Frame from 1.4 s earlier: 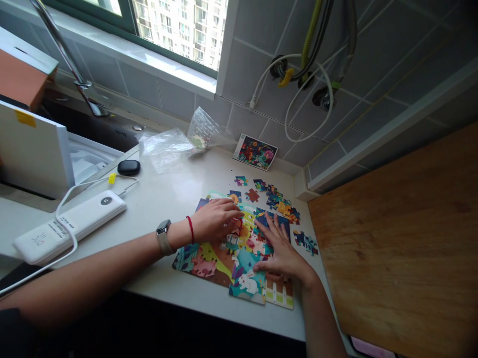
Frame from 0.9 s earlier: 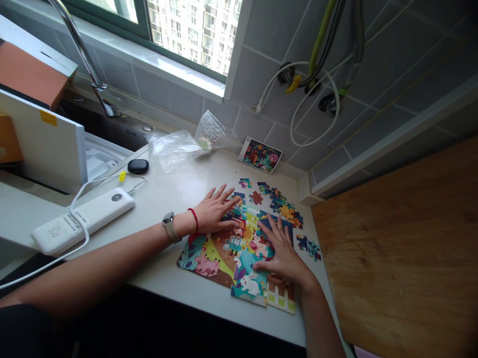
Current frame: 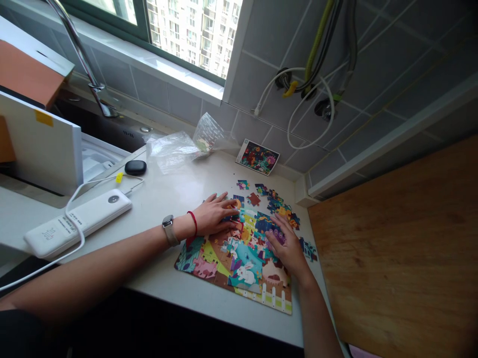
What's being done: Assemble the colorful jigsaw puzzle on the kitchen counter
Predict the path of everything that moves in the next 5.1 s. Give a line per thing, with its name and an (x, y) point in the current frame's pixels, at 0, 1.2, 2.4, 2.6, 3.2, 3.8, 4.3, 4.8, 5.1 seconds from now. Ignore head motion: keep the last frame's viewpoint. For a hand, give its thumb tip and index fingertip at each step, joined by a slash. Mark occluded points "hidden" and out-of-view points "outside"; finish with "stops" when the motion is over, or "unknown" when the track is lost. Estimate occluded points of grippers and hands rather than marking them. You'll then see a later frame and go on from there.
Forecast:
left hand: (235, 226)/(238, 214) (229, 200)/(232, 195) (230, 207)/(238, 206) (225, 198)/(235, 192) (235, 216)/(240, 212) (233, 211)/(236, 210) (233, 212)/(236, 212) (229, 191)/(231, 195) (229, 190)/(231, 197)
right hand: (266, 231)/(268, 218) (286, 222)/(282, 222) (262, 222)/(260, 218) (241, 223)/(240, 210) (240, 224)/(239, 215) (240, 228)/(239, 221) (262, 219)/(263, 211) (267, 216)/(263, 211) (268, 215)/(264, 210)

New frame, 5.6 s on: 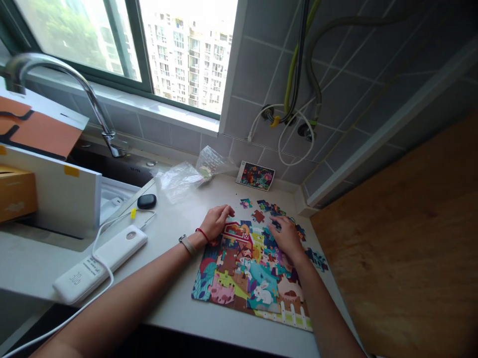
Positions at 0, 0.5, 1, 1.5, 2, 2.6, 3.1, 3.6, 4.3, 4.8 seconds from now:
dark teal puzzle piece: hidden hidden (281, 208) (313, 220) (285, 213) (279, 205) (274, 227) (266, 229) (254, 243) hidden
left hand: (230, 206)/(233, 215) (227, 202)/(232, 213) (228, 203)/(232, 213) (229, 204)/(232, 214) (230, 204)/(232, 214) (230, 204)/(233, 214) (230, 204)/(233, 215) (230, 205)/(233, 216) (245, 226)/(244, 234) (249, 263)/(250, 249)
right hand: (269, 222)/(268, 218) (259, 206)/(260, 200) (275, 208)/(275, 202) (306, 220)/(308, 214) (283, 213)/(281, 208) (277, 207)/(278, 201) (265, 227)/(264, 222) (260, 229)/(258, 222) (248, 247)/(256, 255) (273, 227)/(271, 225)

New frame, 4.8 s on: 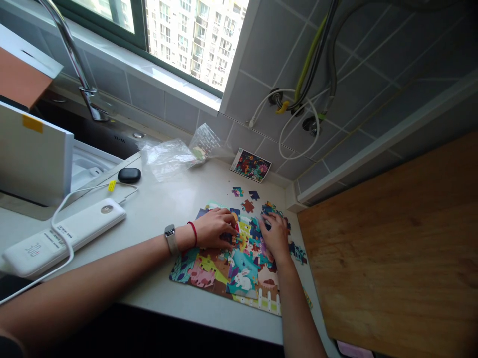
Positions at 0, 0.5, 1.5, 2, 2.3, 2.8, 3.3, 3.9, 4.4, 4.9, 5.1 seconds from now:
dark blue patterned puzzle piece: (294, 250) (294, 250) (294, 250) (291, 246) (295, 245) (244, 226) (230, 215) (226, 229) (226, 230) (229, 234) (230, 235)
left hand: (233, 251)/(236, 237) (230, 249)/(233, 242) (236, 236)/(233, 238) (222, 219)/(234, 222) (219, 212)/(231, 213) (226, 203)/(231, 204) (223, 211)/(229, 212) (216, 236)/(222, 228) (221, 237)/(229, 223) (220, 238)/(226, 227) (223, 241)/(229, 231)
right hand: (261, 219)/(260, 216) (251, 222)/(250, 217) (252, 221)/(252, 214) (289, 253)/(286, 240) (290, 252)/(293, 245) (244, 222)/(240, 224) (229, 215)/(226, 212) (227, 237)/(229, 219) (225, 244)/(228, 223) (231, 246)/(231, 220) (229, 246)/(225, 223)

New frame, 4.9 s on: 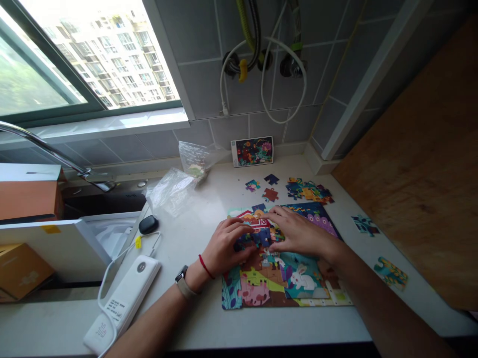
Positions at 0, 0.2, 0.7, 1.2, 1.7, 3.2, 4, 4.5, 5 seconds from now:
left hand: (254, 245)/(255, 231) (259, 247)/(260, 233) (259, 251)/(258, 239) (258, 251)/(262, 245) (257, 251)/(262, 244) (231, 238)/(231, 218) (233, 257)/(236, 225) (233, 257)/(235, 223) (234, 254)/(238, 226)
right hand: (270, 248)/(258, 220) (268, 249)/(252, 227) (267, 247)/(257, 236) (272, 245)/(264, 226) (276, 240)/(271, 231) (255, 260)/(245, 240) (257, 260)/(246, 240) (262, 254)/(251, 231) (262, 254)/(252, 232)

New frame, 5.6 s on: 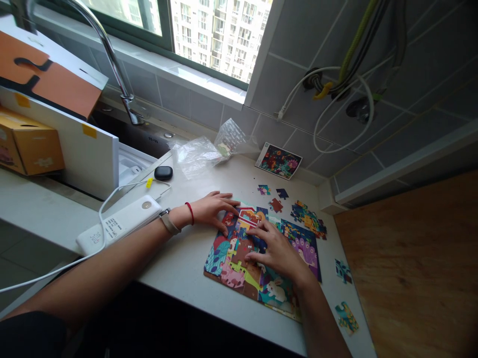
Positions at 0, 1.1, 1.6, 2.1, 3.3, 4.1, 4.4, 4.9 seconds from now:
right hand: (245, 257)/(245, 234) (245, 256)/(250, 236) (249, 246)/(254, 233) (247, 245)/(247, 229) (254, 245)/(255, 233) stops

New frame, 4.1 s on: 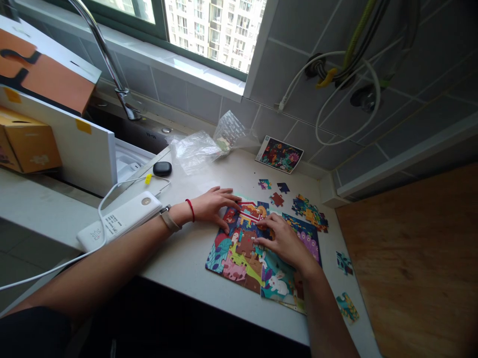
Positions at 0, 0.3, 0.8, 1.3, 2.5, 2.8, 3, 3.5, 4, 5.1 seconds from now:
dark multicolored puzzle piece: hidden hidden hidden hidden (320, 214) (294, 226) (294, 226) (288, 229) (278, 231) (284, 226)
left hand: (229, 234)/(240, 212) (229, 233)/(240, 212) (229, 233)/(241, 212) (230, 233)/(240, 211) (240, 201)/(238, 203) (237, 198)/(236, 200) (238, 198)/(236, 201) (257, 222)/(258, 221) (255, 237)/(259, 233) (252, 239)/(258, 238)
right hand: (255, 239)/(255, 227) (254, 239)/(254, 227) (256, 239)/(257, 228) (257, 231)/(258, 221) (321, 209)/(316, 209) (285, 234)/(286, 215) (285, 232)/(284, 218) (276, 231)/(277, 223) (269, 238)/(269, 220) (279, 229)/(278, 215)

